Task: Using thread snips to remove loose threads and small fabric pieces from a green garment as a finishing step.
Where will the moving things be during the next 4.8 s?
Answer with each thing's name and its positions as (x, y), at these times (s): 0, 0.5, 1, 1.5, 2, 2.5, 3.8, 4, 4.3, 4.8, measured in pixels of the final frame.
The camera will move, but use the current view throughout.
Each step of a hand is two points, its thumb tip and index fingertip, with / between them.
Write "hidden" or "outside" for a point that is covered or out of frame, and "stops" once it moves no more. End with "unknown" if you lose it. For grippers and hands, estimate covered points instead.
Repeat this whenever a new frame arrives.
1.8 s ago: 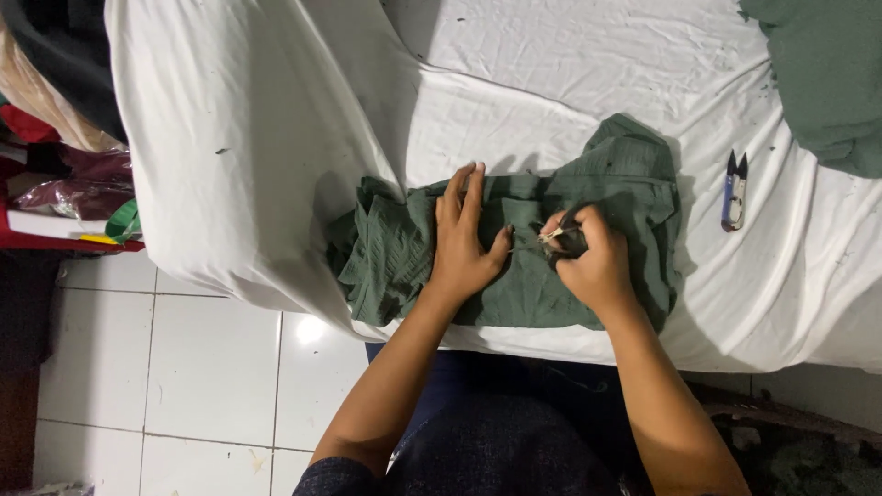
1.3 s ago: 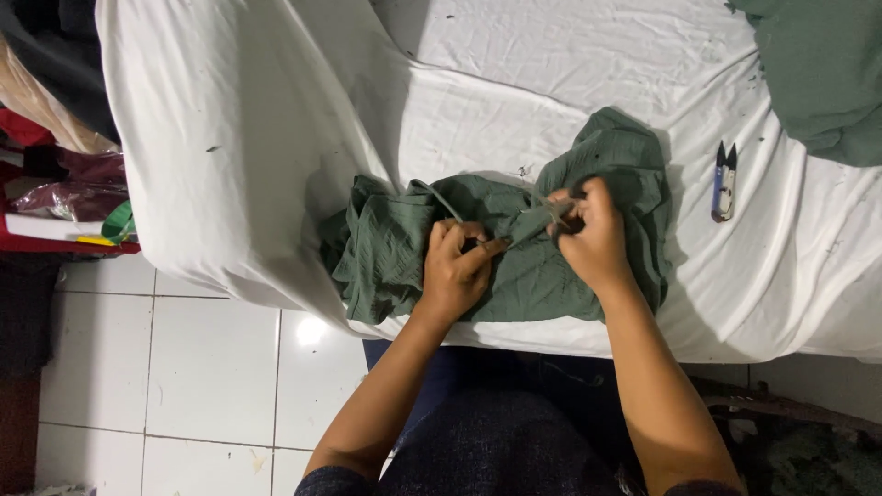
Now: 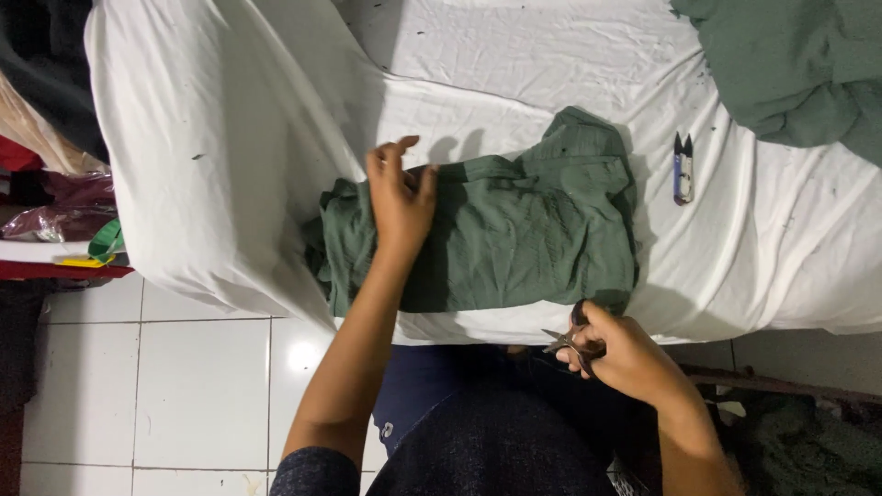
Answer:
green garment: (485, 234) (490, 233) (498, 253) (497, 257) (495, 260) (500, 264) (493, 219) (478, 210) stops
black-handled scissors: (571, 339) (609, 255) (641, 314) (581, 220) (596, 297) (647, 233) (692, 156) (511, 247) (553, 243) (532, 208)
left hand: (434, 170)/(418, 145) (472, 277)/(461, 278) (456, 259)/(441, 213) (425, 193)/(425, 197) (402, 290)/(421, 263) (418, 264)/(427, 232) (404, 177)/(402, 147) (471, 236)/(474, 217) (438, 255)/(425, 254) (472, 231)/(466, 204)
right hand: (572, 357)/(573, 328) (571, 249)/(610, 244) (604, 306)/(636, 297) (556, 243)/(601, 213) (550, 323)/(597, 277) (587, 236)/(633, 216) (652, 175)/(714, 156) (510, 236)/(513, 210) (554, 248)/(571, 220) (540, 228)/(568, 204)

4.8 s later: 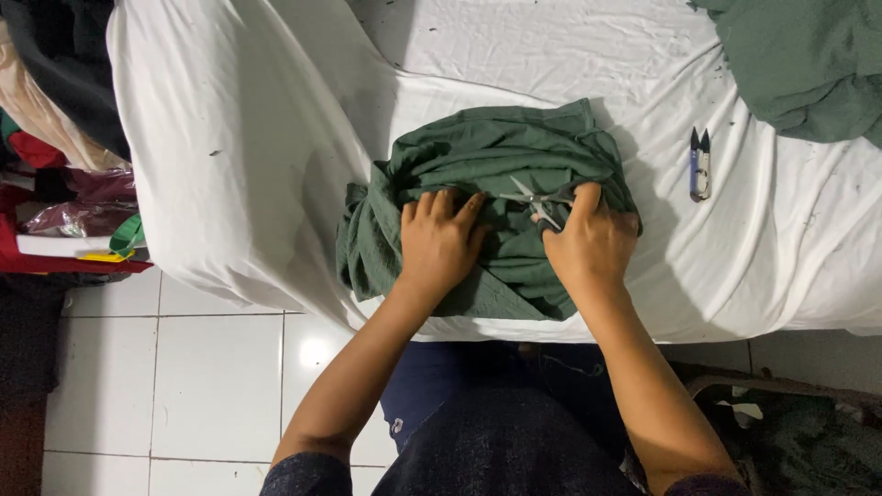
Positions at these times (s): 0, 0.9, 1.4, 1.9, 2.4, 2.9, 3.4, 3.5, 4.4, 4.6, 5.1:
black-handled scissors: (543, 204) (620, 223) (687, 191) (672, 215) (698, 245) (657, 226) (648, 228) (654, 223) (650, 235) (652, 238) (669, 293)
left hand: (482, 227)/(476, 199) (438, 264)/(438, 261) (488, 304)/(485, 312) (507, 235)/(505, 237) (510, 215)/(501, 213) (468, 195)/(461, 202) (507, 249)/(512, 249) (486, 233)/(492, 233) (505, 249)/(493, 229) (525, 259)/(515, 255) (582, 242)/(590, 229)
right hand: (551, 224)/(580, 200) (587, 226)/(628, 213) (627, 188)/(670, 188) (610, 203)/(664, 199) (627, 219)/(693, 219) (592, 237)/(626, 225) (588, 233)/(605, 224) (593, 231)/(616, 224) (596, 242)/(606, 232) (603, 241)/(618, 233) (605, 285)/(670, 260)

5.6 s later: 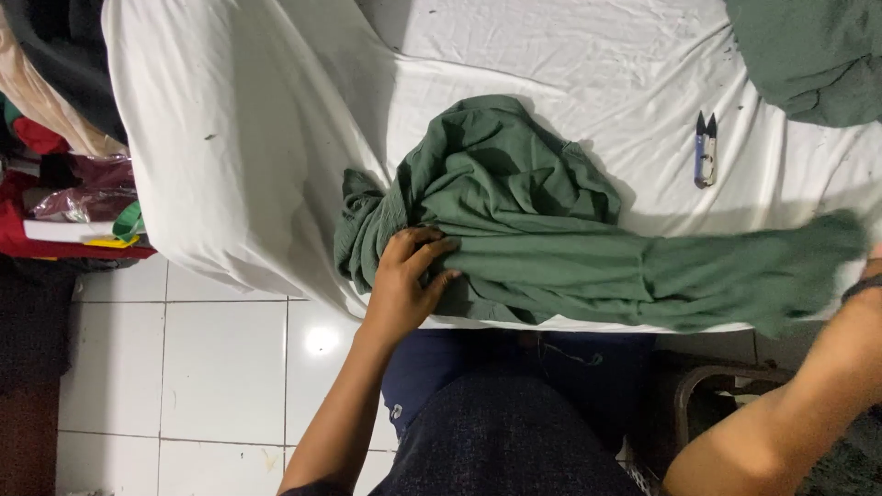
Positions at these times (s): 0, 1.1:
green garment: (544, 241) (533, 225)
left hand: (456, 270)/(448, 239) (342, 266)/(351, 234)

